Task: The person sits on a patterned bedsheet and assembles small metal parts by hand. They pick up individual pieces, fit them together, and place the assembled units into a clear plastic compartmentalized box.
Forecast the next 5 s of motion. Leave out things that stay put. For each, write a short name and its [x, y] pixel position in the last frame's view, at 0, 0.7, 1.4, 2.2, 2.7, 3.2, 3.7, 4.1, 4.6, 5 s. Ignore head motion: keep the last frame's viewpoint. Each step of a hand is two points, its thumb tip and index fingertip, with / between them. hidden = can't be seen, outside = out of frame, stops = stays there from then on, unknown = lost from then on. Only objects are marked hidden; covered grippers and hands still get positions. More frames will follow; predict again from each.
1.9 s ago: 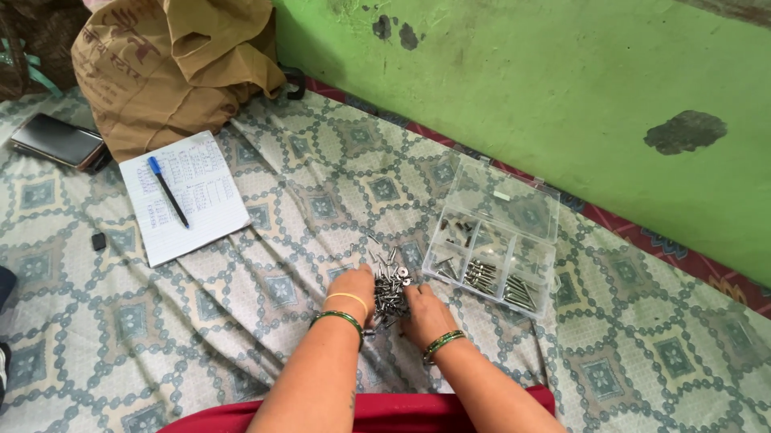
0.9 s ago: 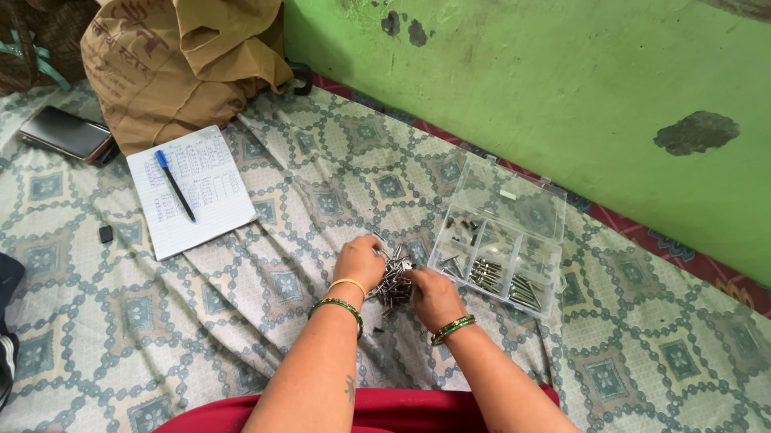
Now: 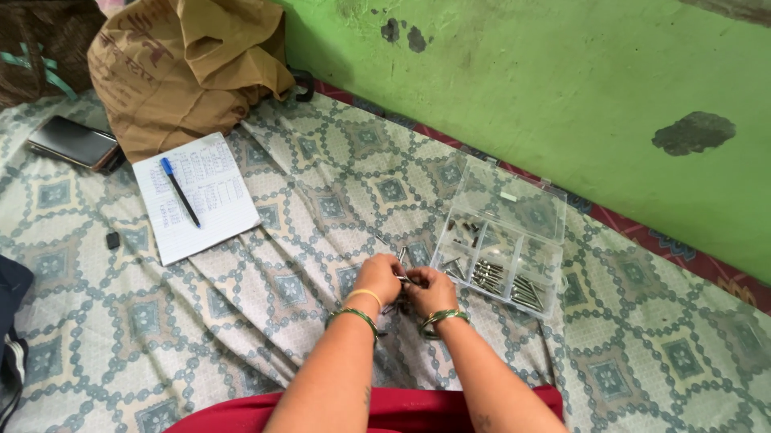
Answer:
pile of small metal screws and nuts: [400, 289] [403, 289] [398, 288] [407, 313] [407, 313] [407, 313] [407, 313] [407, 313] hidden hidden
small metal screw: hidden hidden hidden [414, 279] [442, 281] [495, 275] [529, 290] [515, 293] [523, 306] [518, 300]
small metal nut: hidden hidden hidden [409, 276] [438, 277] [490, 271] [501, 281] [511, 291] [522, 304] [516, 297]
left hand: [395, 280]/[401, 275] [387, 285]/[403, 277] [383, 282]/[395, 278] [405, 272]/[411, 269] [440, 272]/[441, 265] [487, 268]/[488, 266] [519, 288]/[510, 288] [511, 294]/[507, 293] [523, 313]/[517, 305] [510, 294]/[517, 291]
right hand: [408, 287]/[407, 276] [409, 308]/[413, 288] [396, 318]/[404, 286] [424, 284]/[414, 281] [447, 281]/[442, 277] [497, 276]/[495, 268] [523, 291]/[526, 281] [511, 305]/[521, 281] [513, 314]/[533, 269] [520, 307]/[543, 269]

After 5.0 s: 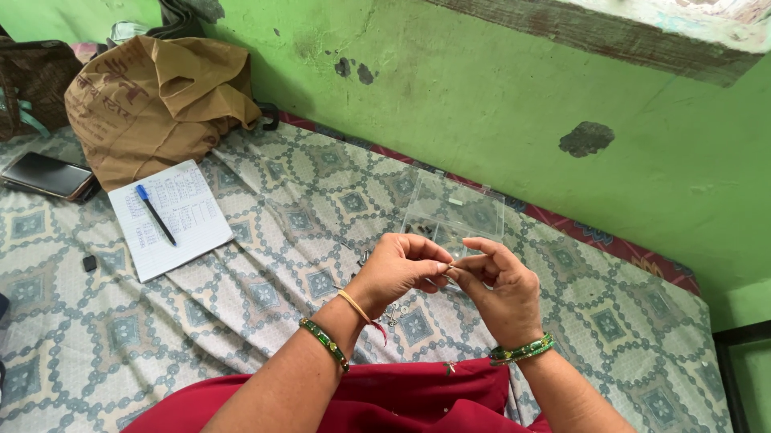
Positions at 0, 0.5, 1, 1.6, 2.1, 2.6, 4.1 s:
small metal screw: [451, 268] [456, 267] [456, 267] [457, 268] [456, 268] [459, 274] [476, 259]
right hand: [453, 274]/[467, 242] [463, 273]/[473, 240] [463, 271]/[473, 242] [458, 275]/[466, 249] [458, 275]/[466, 247] [458, 277]/[464, 249] [484, 262]/[473, 251]

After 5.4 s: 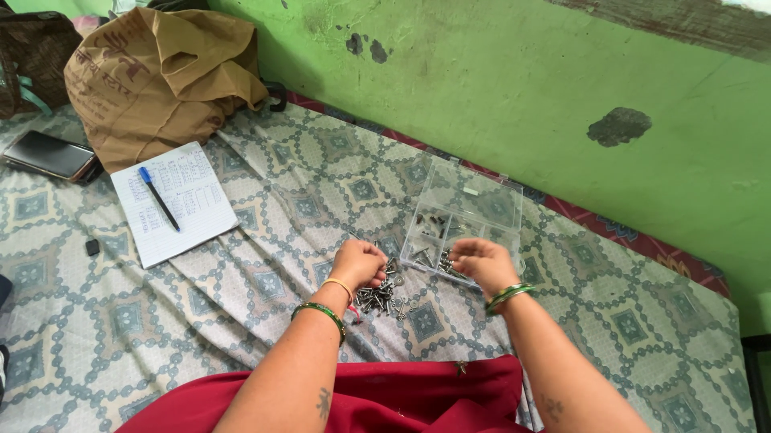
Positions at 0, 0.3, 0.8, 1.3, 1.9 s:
left hand: [383, 259]/[385, 261] [373, 276]/[378, 279] [376, 290]/[376, 285] [383, 282]/[381, 280] [450, 268]/[452, 268]
right hand: [462, 261]/[456, 245] [413, 288]/[407, 278] [416, 291]/[410, 279] [420, 287]/[413, 278] [463, 263]/[456, 263]

